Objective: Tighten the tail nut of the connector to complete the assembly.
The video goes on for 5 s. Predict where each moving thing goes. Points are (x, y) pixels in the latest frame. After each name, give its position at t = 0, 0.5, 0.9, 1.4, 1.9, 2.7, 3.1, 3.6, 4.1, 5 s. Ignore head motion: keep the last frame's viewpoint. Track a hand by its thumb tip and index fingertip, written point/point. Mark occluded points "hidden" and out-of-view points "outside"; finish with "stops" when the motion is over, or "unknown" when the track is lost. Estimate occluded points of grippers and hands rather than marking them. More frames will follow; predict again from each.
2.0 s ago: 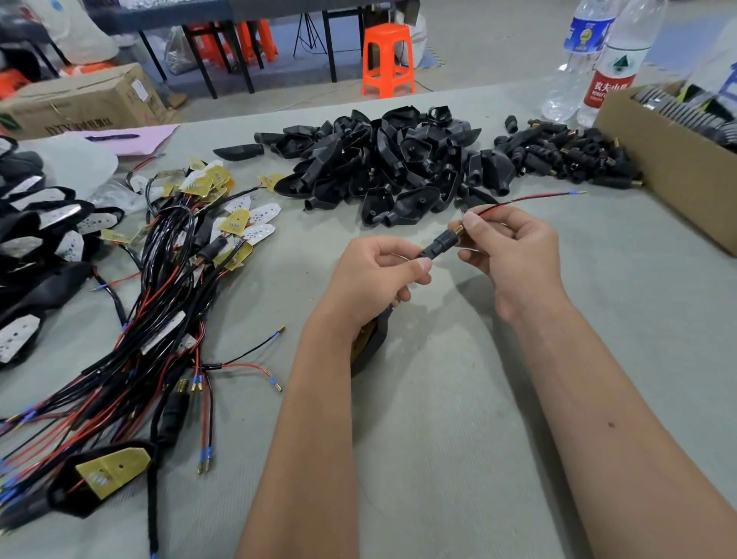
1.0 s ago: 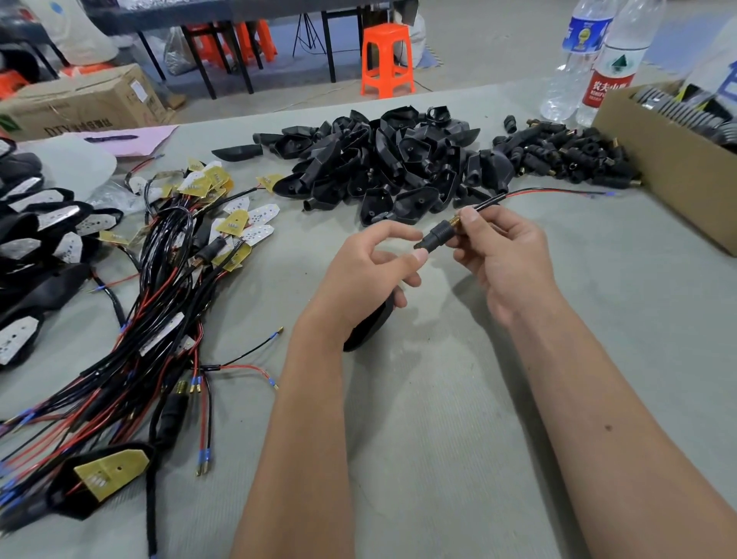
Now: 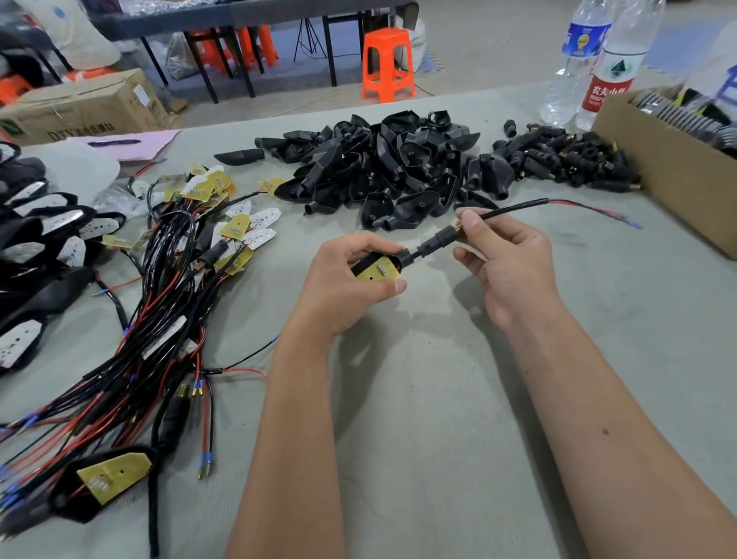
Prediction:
black mirror light assembly with cable: (379, 269) (389, 268) (381, 258) (378, 261) (374, 264) (381, 263) (395, 284) (397, 275) (363, 271) (358, 259)
left hand: (405, 286)/(403, 253) (414, 288)/(409, 254) (406, 273)/(399, 243) (403, 269)/(397, 252) (402, 270)/(398, 254) (415, 269)/(407, 250) (406, 301)/(387, 267) (379, 285)/(375, 281) (345, 247)/(342, 268) (327, 253)/(329, 261)
right hand: (463, 216)/(459, 217) (480, 212)/(478, 209) (459, 214)/(473, 210) (447, 234)/(466, 222) (446, 240)/(462, 226) (436, 237)/(439, 232) (450, 234)/(452, 237) (454, 228)/(456, 234) (430, 233)/(430, 231) (448, 225)/(447, 226)

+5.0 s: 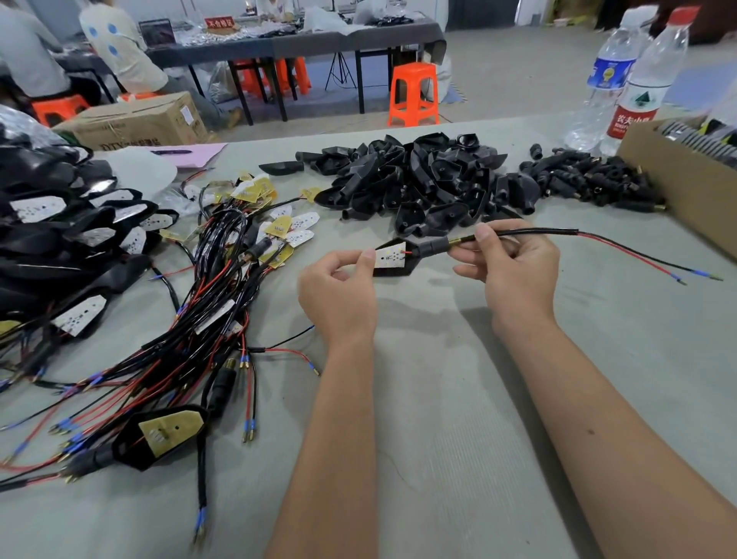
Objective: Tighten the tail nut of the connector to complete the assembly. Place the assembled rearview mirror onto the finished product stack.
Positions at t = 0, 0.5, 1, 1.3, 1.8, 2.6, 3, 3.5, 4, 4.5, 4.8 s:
black mirror light assembly with cable: (394, 257) (381, 258) (377, 253) (379, 254) (378, 257) (371, 256) (418, 198) (241, 204) (222, 218) (57, 165) (74, 209)
left hand: (366, 251)/(368, 257) (359, 256)/(340, 259) (360, 248)/(356, 260) (366, 251)/(358, 265) (364, 254)/(351, 265) (339, 236)/(353, 251) (401, 251)/(418, 280) (180, 298)/(187, 304) (170, 305)/(176, 302) outside (63, 292)/(66, 288)
right hand: (480, 230)/(478, 231) (462, 233)/(470, 232) (457, 238)/(461, 241) (453, 239)/(458, 241) (459, 237)/(455, 248) (402, 274)/(407, 270) (401, 222)/(405, 244) (199, 230)/(247, 213) (196, 256)/(234, 251) (52, 211)/(64, 214) (133, 242)/(117, 243)

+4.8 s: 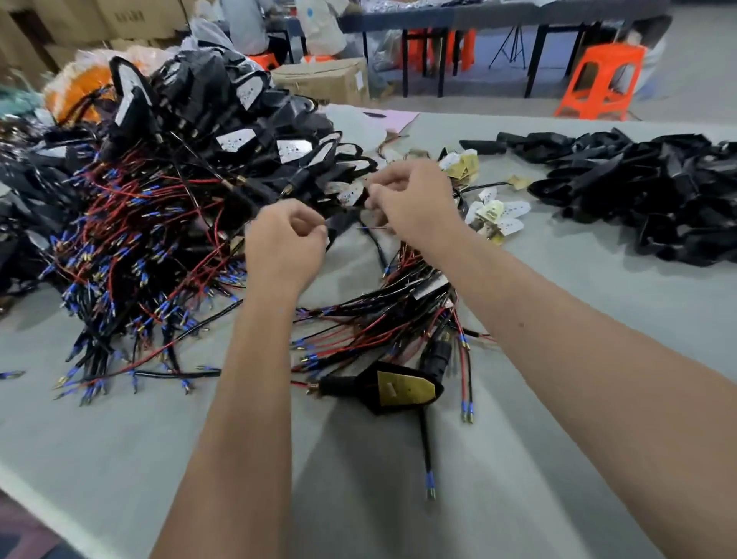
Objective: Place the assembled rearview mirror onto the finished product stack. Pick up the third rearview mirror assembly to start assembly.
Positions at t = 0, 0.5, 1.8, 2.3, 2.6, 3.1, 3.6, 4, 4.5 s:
black cylindrical connector: (435, 355) (435, 355) (434, 361) (517, 256) (617, 281) (707, 277) stops
wired LED board with black connector: (477, 230) (477, 230) (477, 230) (472, 237) (566, 225) (724, 260) (338, 189) (343, 246) (343, 246)
LED board with red and black wires: hidden hidden hidden hidden hidden hidden hidden (475, 248) (562, 308)
left hand: (320, 229)/(323, 226) (414, 260)/(413, 260) (427, 260)/(421, 234) (439, 247)/(443, 235) (544, 222)/(541, 221) (680, 289)/(680, 283) (337, 198)/(316, 183) (465, 242)/(468, 245) (567, 285)/(543, 277)
right hand: (380, 197)/(369, 196) (412, 295)/(445, 299) (448, 381)/(443, 343) (526, 272)/(536, 291) (639, 273)/(659, 303) outside (403, 206)/(394, 197) (481, 256)/(485, 253) (583, 292)/(577, 298)

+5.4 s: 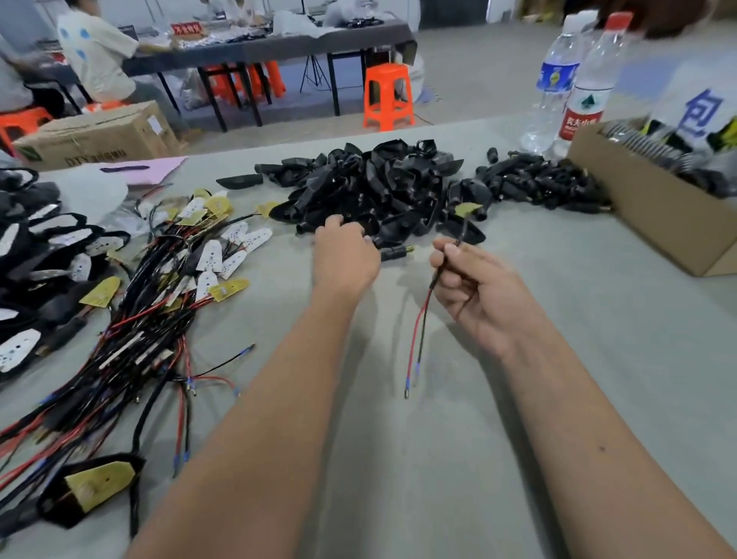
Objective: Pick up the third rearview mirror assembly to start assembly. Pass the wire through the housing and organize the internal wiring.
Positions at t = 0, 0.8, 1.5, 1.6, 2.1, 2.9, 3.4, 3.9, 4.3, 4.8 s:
LED board with red and black wires: (442, 265) (471, 240) (462, 256) (465, 259) (451, 262) (467, 262) (473, 259) (484, 259) (476, 257) (446, 254)
black plastic housing shell: (366, 233) (346, 295) (365, 291) (372, 295) (380, 292) (372, 270) (368, 270) (369, 275) (380, 283) (386, 265)
left hand: (362, 231)/(360, 230) (349, 304)/(324, 295) (341, 283)/(323, 291) (348, 280)/(331, 294) (345, 292)/(350, 294) (338, 290)/(341, 283) (328, 288)/(336, 277) (326, 283)/(340, 275) (350, 282)/(363, 277) (342, 278)/(339, 274)
right hand: (443, 251)/(435, 249) (430, 258)/(431, 250) (416, 265)/(421, 259) (405, 271)/(411, 266) (406, 271)/(402, 247) (399, 275)/(407, 276) (402, 274)/(411, 279) (408, 269)/(413, 277) (396, 268)/(407, 274) (368, 282)/(393, 248)

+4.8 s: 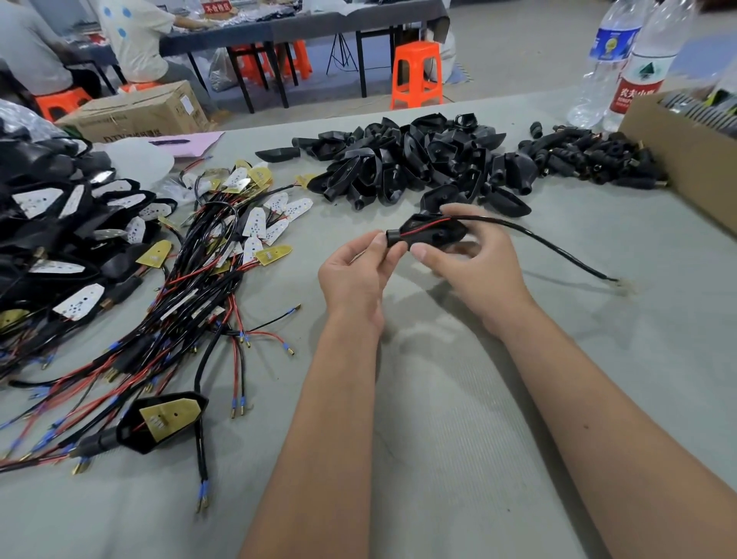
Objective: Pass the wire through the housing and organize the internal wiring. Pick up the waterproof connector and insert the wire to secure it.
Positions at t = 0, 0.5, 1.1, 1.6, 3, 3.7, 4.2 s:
black cylindrical connector: (435, 224) (435, 224) (435, 224) (435, 224) (441, 217) (447, 242) (442, 241)
LED board with red and black wires: (495, 220) (403, 221) (369, 231) (341, 279) (395, 315) (401, 322) (417, 313)
black plastic housing shell: (432, 231) (490, 206) (502, 216) (462, 263) (487, 408) (487, 426) (486, 436)
left hand: (387, 243)/(384, 239) (332, 253)/(328, 249) (270, 239)/(267, 248) (244, 221)/(247, 220) (401, 247)/(379, 231) (411, 255)/(394, 240) (406, 246)/(404, 238)
right hand: (414, 246)/(439, 215) (482, 217)/(493, 221) (498, 212)/(497, 214) (454, 249)/(466, 253) (446, 223)/(439, 219) (458, 234)/(440, 234) (451, 235)/(437, 233)

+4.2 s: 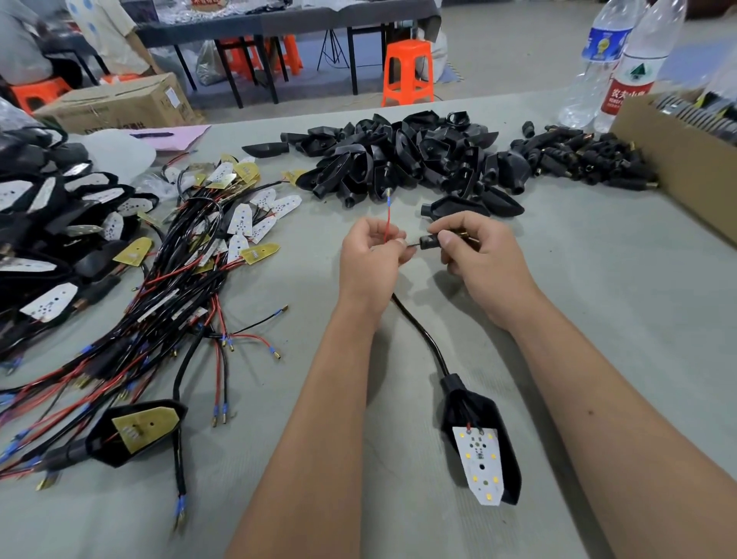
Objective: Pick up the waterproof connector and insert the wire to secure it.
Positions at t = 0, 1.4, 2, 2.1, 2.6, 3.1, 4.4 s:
black cylindrical connector: (435, 241) (451, 232) (435, 257) (438, 253) (463, 232) (449, 238) (458, 230)
LED board with red and black wires: (409, 315) (444, 299) (435, 319) (439, 318) (470, 293) (457, 303) (452, 297)
black plastic housing shell: (479, 441) (481, 452) (489, 485) (489, 487) (490, 473) (495, 469) (493, 463)
left hand: (398, 245)/(395, 237) (432, 252)/(420, 240) (411, 229)/(402, 222) (404, 232)/(407, 225) (427, 253)/(434, 250) (425, 258)/(432, 256) (418, 248)/(428, 248)
right hand: (444, 234)/(430, 232) (465, 215)/(453, 219) (443, 229)/(428, 244) (447, 226)/(431, 239) (481, 216)/(462, 221) (470, 217)/(451, 225) (476, 213)/(458, 217)

